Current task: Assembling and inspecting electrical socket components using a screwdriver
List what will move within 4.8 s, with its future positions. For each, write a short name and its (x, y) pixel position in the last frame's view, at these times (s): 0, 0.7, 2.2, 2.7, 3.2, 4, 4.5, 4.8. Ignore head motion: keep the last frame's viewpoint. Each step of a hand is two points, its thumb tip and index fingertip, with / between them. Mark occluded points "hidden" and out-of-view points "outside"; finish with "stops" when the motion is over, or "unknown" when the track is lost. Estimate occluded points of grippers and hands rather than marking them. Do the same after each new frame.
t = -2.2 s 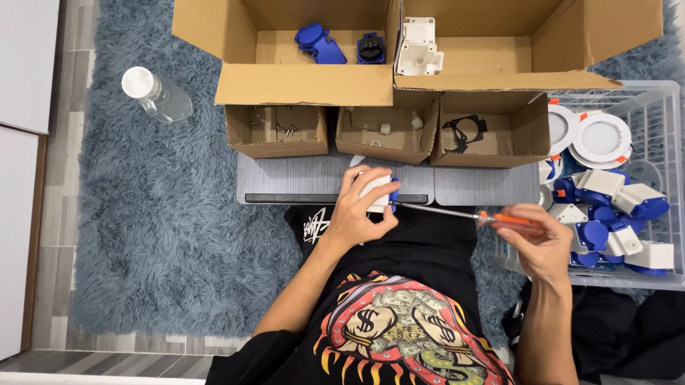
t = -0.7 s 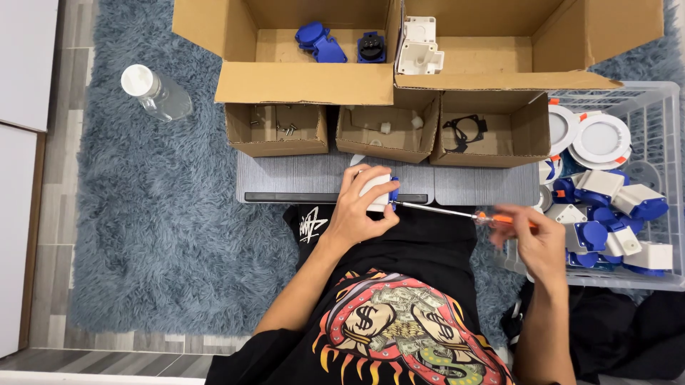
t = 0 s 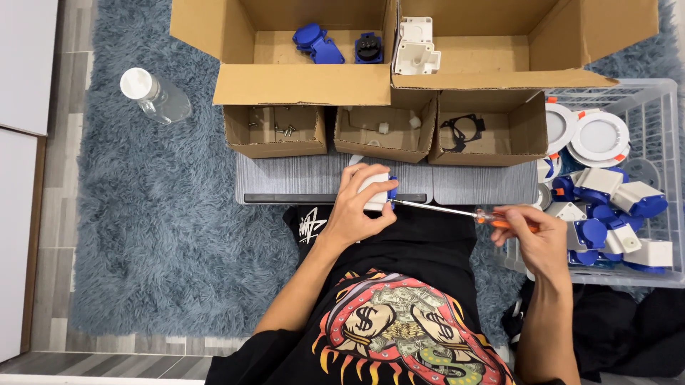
orange-handled screwdriver: (479, 216) (491, 211) (491, 213) (493, 206) (489, 209) (481, 209) stops
left hand: (387, 201)/(395, 185) (393, 197)/(393, 180) (346, 163)/(354, 171) (343, 161)/(323, 151) (398, 195)/(393, 180) (395, 197)/(399, 181) stops
right hand: (508, 210)/(494, 211) (518, 219)/(519, 209) (520, 225)/(517, 213) (526, 221)/(529, 208) (522, 220)/(524, 210) (511, 208)/(498, 207) (502, 224)/(509, 208) (504, 223)/(503, 200)

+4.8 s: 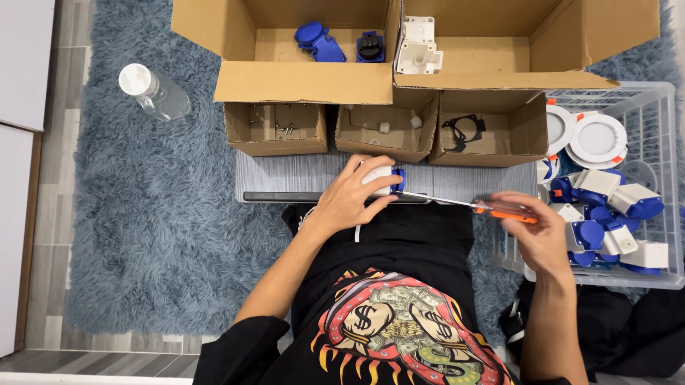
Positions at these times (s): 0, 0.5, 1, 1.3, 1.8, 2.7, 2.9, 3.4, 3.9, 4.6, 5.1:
right hand: (504, 223)/(503, 200) (501, 221)/(507, 210) (505, 210)/(500, 203) (499, 220)/(510, 195) (501, 216)/(506, 205) (500, 218)/(504, 197) (507, 200)/(496, 202) (499, 221)/(506, 199) (502, 220)/(513, 204) (500, 223)/(508, 200) (505, 216)/(508, 206)

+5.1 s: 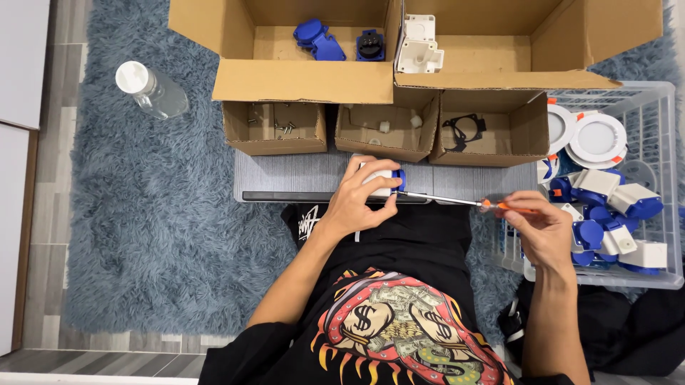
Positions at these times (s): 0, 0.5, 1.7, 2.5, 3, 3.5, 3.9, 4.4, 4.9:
orange-handled screwdriver: (486, 204) (487, 205) (510, 198) (510, 192) (505, 198) (496, 199) (491, 200) (488, 206) (487, 206)
small metal screw: hidden (401, 192) (332, 139) hidden hidden hidden hidden hidden hidden
left hand: (395, 193)/(399, 184) (392, 191)/(400, 182) (330, 143)/(326, 144) (398, 204)/(381, 160) (397, 205)/(389, 170) (398, 202)/(389, 180) (398, 204)/(390, 187) (398, 205)/(396, 184) (399, 203)/(401, 184)
right hand: (506, 216)/(509, 206) (516, 206)/(511, 201) (535, 220)/(548, 202) (554, 200)/(556, 191) (550, 205)/(550, 197) (538, 206)/(539, 199) (532, 206)/(531, 200) (512, 216)/(514, 204) (507, 225)/(516, 204)

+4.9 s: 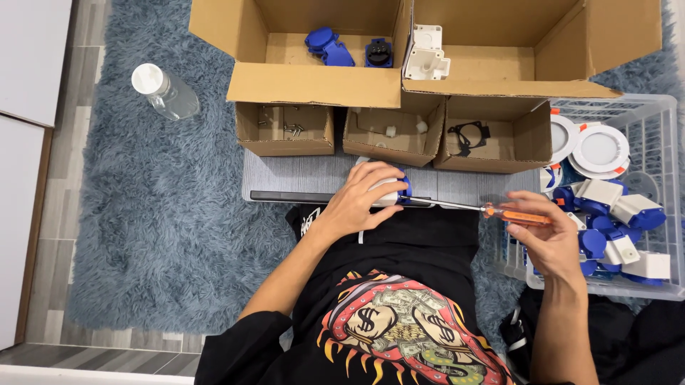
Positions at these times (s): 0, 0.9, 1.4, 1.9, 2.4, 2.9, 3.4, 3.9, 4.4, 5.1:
right hand: (509, 229)/(518, 209) (513, 214)/(510, 207) (515, 206)/(502, 208) (511, 215)/(503, 203) (505, 228)/(513, 205) (506, 227)/(514, 210) (509, 223)/(510, 214) (511, 219)/(511, 208) (510, 213)/(501, 209) (524, 217)/(521, 213)

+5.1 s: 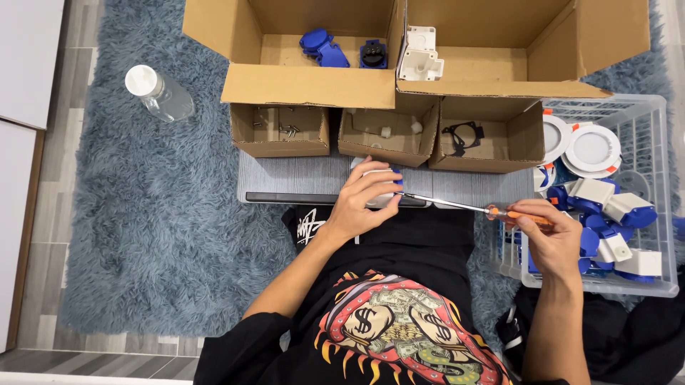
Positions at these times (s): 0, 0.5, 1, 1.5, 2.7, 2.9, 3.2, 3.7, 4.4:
orange-handled screwdriver: (491, 212) (499, 207) (490, 195) (479, 194) stops
white socket base: (378, 188) (377, 179) (378, 183) (378, 183) (390, 193) (389, 196) (387, 187) (390, 176) (390, 176)
blue socket cover with black insert: (397, 182) (400, 180) (400, 184) (399, 183) (389, 189) (388, 184) (389, 187) (405, 213) (402, 218)
black rubber gasket: hidden hidden hidden hidden hidden hidden (387, 188) (404, 212) (411, 220)
small metal screw: (400, 194) (403, 193) (302, 135) hidden hidden hidden hidden hidden hidden
left hand: (399, 193)/(400, 190) (399, 195)/(397, 191) (301, 137)/(296, 139) (385, 191)/(375, 175) (384, 205)/(395, 175) (386, 203)/(394, 168) (375, 200)/(383, 164) (388, 219)/(407, 190) (395, 226)/(408, 194)
right hand: (519, 217)/(516, 212) (527, 215)/(525, 207) (511, 206)/(514, 197) (494, 206)/(497, 195) (397, 211)/(413, 172) (390, 209)/(403, 178) (394, 204)/(404, 172) (433, 199)/(425, 185) (431, 209)/(423, 212)

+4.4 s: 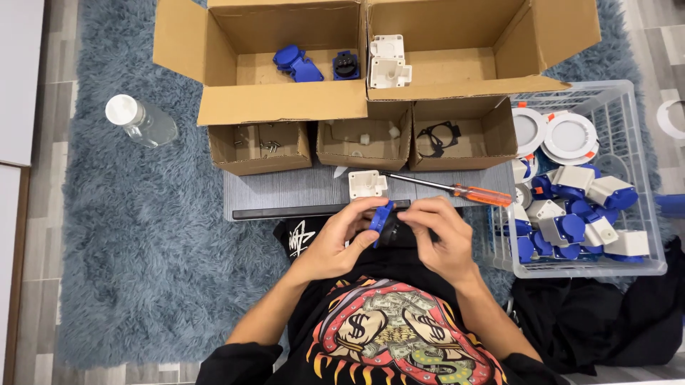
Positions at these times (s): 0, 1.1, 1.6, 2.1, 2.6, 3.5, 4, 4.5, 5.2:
orange-handled screwdriver: (456, 190) (456, 190) (457, 207) (420, 251) (420, 238) (411, 251) (416, 239) (416, 232) (407, 240)
blue socket cover with black insert: (382, 222) (349, 211) (351, 211) (369, 198) (372, 205) (370, 209) (367, 204) (368, 204) (362, 206)
black rubber gasket: (390, 225) (436, 138) stops
left hand: (376, 231)/(386, 199) (352, 235)/(338, 199) (371, 225)/(357, 193) (388, 218)/(379, 188) (392, 208)/(390, 186) (391, 204)/(388, 197) (386, 192)/(381, 185) (386, 195)/(383, 185) (381, 196)/(380, 188)
right hand: (409, 211)/(401, 215) (422, 195)/(421, 186) (441, 203)/(432, 197) (421, 251)/(409, 228) (423, 243)/(410, 227) (414, 247)/(400, 233) (414, 240)/(400, 227) (413, 234)/(400, 225) (404, 238)/(389, 228)

